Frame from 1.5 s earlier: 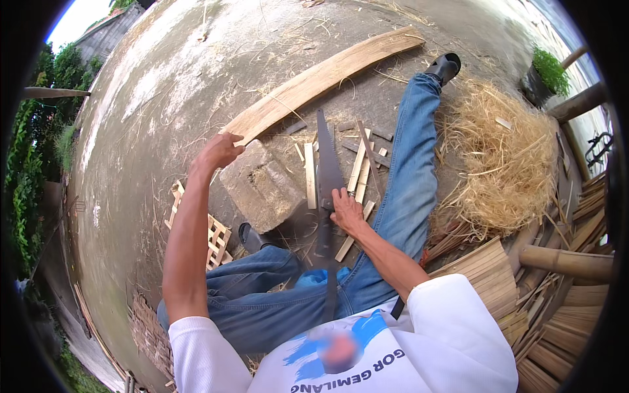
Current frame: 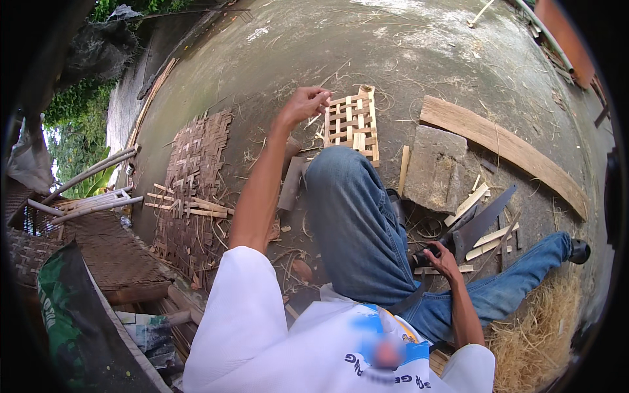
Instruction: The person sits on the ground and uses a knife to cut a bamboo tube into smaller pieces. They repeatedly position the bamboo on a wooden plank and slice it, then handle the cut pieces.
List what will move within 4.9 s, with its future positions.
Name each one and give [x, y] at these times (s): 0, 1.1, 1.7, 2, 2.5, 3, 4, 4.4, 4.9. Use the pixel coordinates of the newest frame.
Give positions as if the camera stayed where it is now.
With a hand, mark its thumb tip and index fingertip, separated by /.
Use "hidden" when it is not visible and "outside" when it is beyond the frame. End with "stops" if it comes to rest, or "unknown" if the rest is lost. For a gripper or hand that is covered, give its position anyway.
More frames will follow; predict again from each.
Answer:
woven bamboo lattice panel: [351, 126] [351, 126] [337, 122] [299, 123] [307, 136] stops
long split half of bamboo: hidden [360, 132] [360, 132] [360, 132] [360, 130] [397, 130] [433, 170] [407, 160] [412, 156]
thin bamboo stick: [499, 246] [499, 246] [499, 246] [499, 246] [499, 246] [503, 239] [429, 170] [441, 152] [449, 151]
left hand: [328, 93]/[331, 96] [334, 189]/[318, 170] [349, 162]/[335, 157] [323, 158]/[323, 170] [358, 163]/[359, 165] [360, 163]/[370, 177] [372, 166]/[369, 161] [346, 141]/[344, 140] [336, 148]/[338, 148]
right hand: [424, 253]/[429, 243] [426, 268]/[434, 256] [427, 268]/[433, 257] [426, 267]/[432, 255] [423, 263]/[429, 253] [471, 240]/[465, 244] [453, 198]/[455, 186] [457, 177]/[468, 170] [440, 192]/[462, 187]

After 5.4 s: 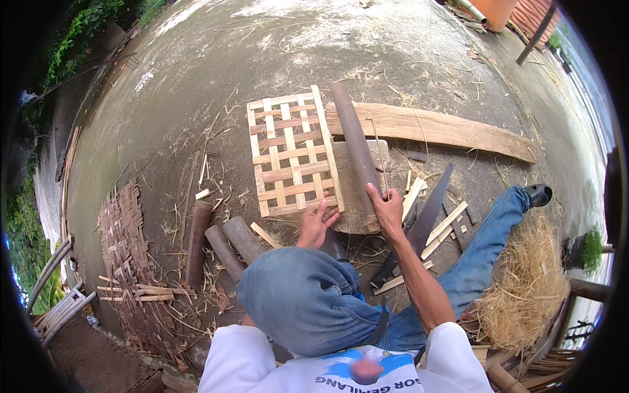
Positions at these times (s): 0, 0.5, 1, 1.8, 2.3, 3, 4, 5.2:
woven bamboo lattice panel: [292, 153] [316, 158] [315, 157] [317, 158] [318, 160] [314, 161] [315, 166] [318, 157]
long split half of bamboo: [358, 152] [364, 159] [364, 162] [366, 162] [374, 166] [372, 173] [364, 174] [364, 172]
thin bamboo stick: [379, 157] [381, 163] [384, 167] [385, 164] [390, 168] hidden [382, 176] [375, 177]
left hand: [323, 201]/[327, 194] [341, 207]/[345, 201] [341, 206]/[345, 200] [343, 208]/[347, 201] [340, 209]/[342, 203] [337, 213]/[337, 207] [338, 215]/[340, 210] [345, 212]/[346, 207]
right hand: [368, 186]/[384, 203] [368, 196]/[383, 213] [369, 196]/[383, 214] [370, 198]/[384, 215] [375, 198]/[388, 215] [370, 208]/[383, 222] [363, 209]/[381, 214] [369, 208]/[385, 206]

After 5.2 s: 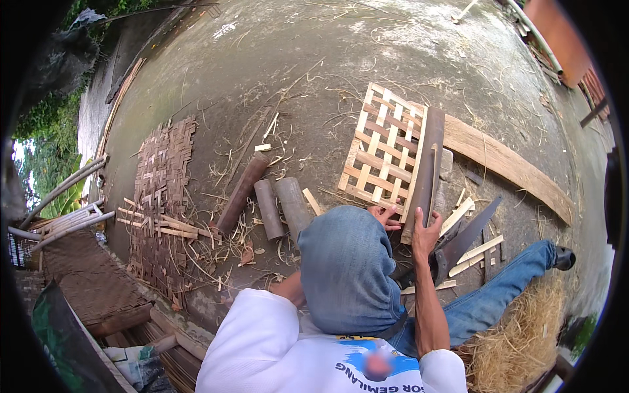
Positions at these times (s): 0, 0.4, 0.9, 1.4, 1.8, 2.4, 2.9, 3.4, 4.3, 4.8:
woven bamboo lattice panel: [385, 147] [382, 152] [377, 160] [369, 154] stops
long split half of bamboo: [426, 173] [424, 171] [455, 180] [470, 194] [473, 199] stops
dark brown bamboo tube: [242, 193] [242, 193] [242, 193] [239, 194] [248, 192] [386, 161] [415, 171] [425, 176] [428, 182] [430, 185]
thin bamboo stick: [432, 182] [455, 188] [479, 196] [490, 211] [508, 217] [429, 144] [430, 162] [436, 168] [441, 176] [441, 181]
left hand: [396, 206]/[397, 202] [392, 209]/[394, 208] [369, 208]/[371, 216] [234, 226]/[215, 211] [249, 227]/[231, 217] [382, 194]/[382, 192] [408, 198]/[406, 197] [421, 200]/[418, 203] [420, 210]/[411, 199] [423, 208]/[416, 204]
right hand: [420, 208]/[433, 212] [422, 207]/[432, 212] [460, 219]/[460, 224] [475, 235]/[471, 234] [489, 242]/[488, 239] [423, 183]/[429, 169] [421, 185]/[432, 172] [426, 190]/[436, 181] [429, 198]/[433, 189] [431, 200]/[436, 193]

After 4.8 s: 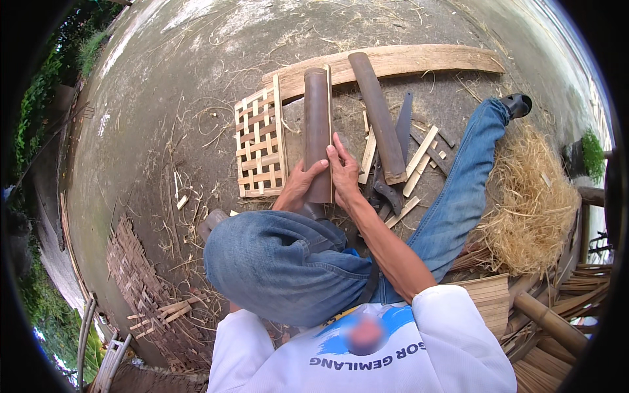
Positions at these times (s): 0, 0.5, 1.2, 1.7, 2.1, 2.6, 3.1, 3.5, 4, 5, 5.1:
woven bamboo lattice panel: [260, 142] [260, 142] [260, 142] [260, 142] [260, 142] [249, 134] [274, 127] [281, 136] stops
long split half of bamboo: [378, 118] [378, 118] [378, 118] [378, 118] [378, 118] [378, 118] [378, 118] [390, 144] [359, 155] [347, 130] [346, 135]
dark brown bamboo tube: [316, 136] [364, 107] [445, 74] [485, 97] [439, 136] stops
thin bamboo stick: [330, 123] [398, 91] [479, 62] [510, 90] [455, 124] [423, 110] [410, 117] [420, 146] [394, 157] [411, 145] [405, 157]
knife with wooden handle: hidden hidden [380, 122] [392, 153] stops
left hand: [326, 160]/[323, 158] [320, 133]/[312, 119] [321, 158]/[319, 149] [250, 169]/[241, 170] [248, 198]/[260, 203] [249, 189]/[252, 181] [273, 174]/[272, 167] [295, 181]/[300, 179] [347, 206]/[352, 198] [349, 187]/[350, 169] [348, 185]/[349, 173]
right hand: [330, 146]/[334, 135] [345, 109]/[360, 110] [420, 78]/[449, 83] [469, 91]/[493, 107] [440, 131]/[453, 141] [409, 146]/[410, 151] [403, 146]/[404, 142] [404, 177]/[404, 176] [381, 188]/[381, 185] [360, 159]/[359, 161] [355, 158]/[351, 166]

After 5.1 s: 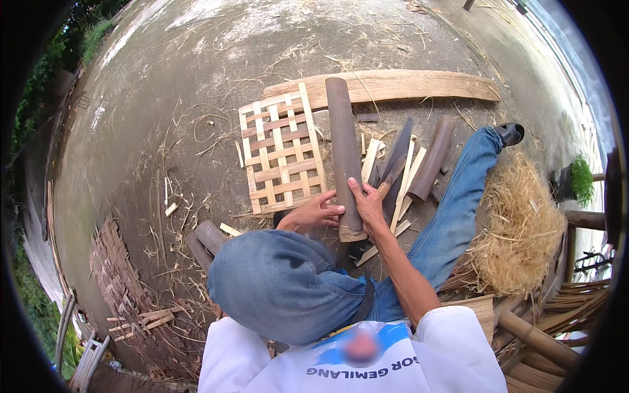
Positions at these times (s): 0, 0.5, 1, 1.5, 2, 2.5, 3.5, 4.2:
long split half of bamboo: [345, 157] [344, 154] [341, 158] [340, 157] [349, 157] [352, 158] [362, 164] [366, 169]
left hand: [343, 206]/[344, 195] [329, 208]/[318, 177] [329, 217]/[320, 185] [336, 224]/[328, 192] [337, 223]/[331, 199] [337, 223]/[331, 198] [331, 220]/[328, 188] [328, 219]/[328, 187]
right hand: [351, 180]/[346, 188] [349, 174]/[361, 172] [342, 183]/[358, 173] [340, 183]/[357, 171] [352, 184]/[369, 173] [354, 185]/[369, 175] [364, 184]/[376, 178] [366, 190]/[375, 183]

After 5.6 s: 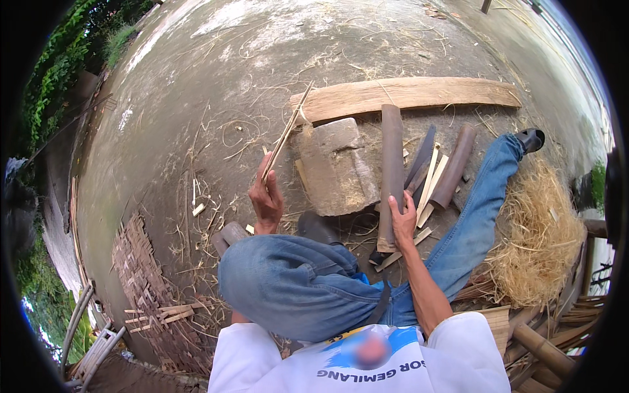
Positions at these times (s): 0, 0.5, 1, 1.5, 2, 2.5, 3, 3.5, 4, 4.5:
woven bamboo lattice panel: [285, 138] [255, 144] [289, 152] [318, 182] [322, 177] [310, 154] [316, 146] [319, 144] [292, 122] [315, 148]
long split half of bamboo: [392, 175] [393, 175] [410, 168] [417, 175] [418, 175] [414, 175] [413, 178] [413, 176] [415, 176] [409, 174]
left hand: [270, 171]/[267, 155] [211, 166]/[219, 154] [204, 170]/[219, 161] [243, 187]/[257, 184] [245, 184]/[258, 180] [245, 184]/[259, 173] [246, 188]/[270, 174] [259, 182]/[271, 174] [236, 164]/[245, 152] [343, 209]/[341, 188]
right hand: [392, 197]/[402, 190] [394, 197]/[403, 191] [409, 190]/[416, 186] [416, 194]/[422, 191] [417, 196]/[424, 192] [413, 196]/[420, 193] stops

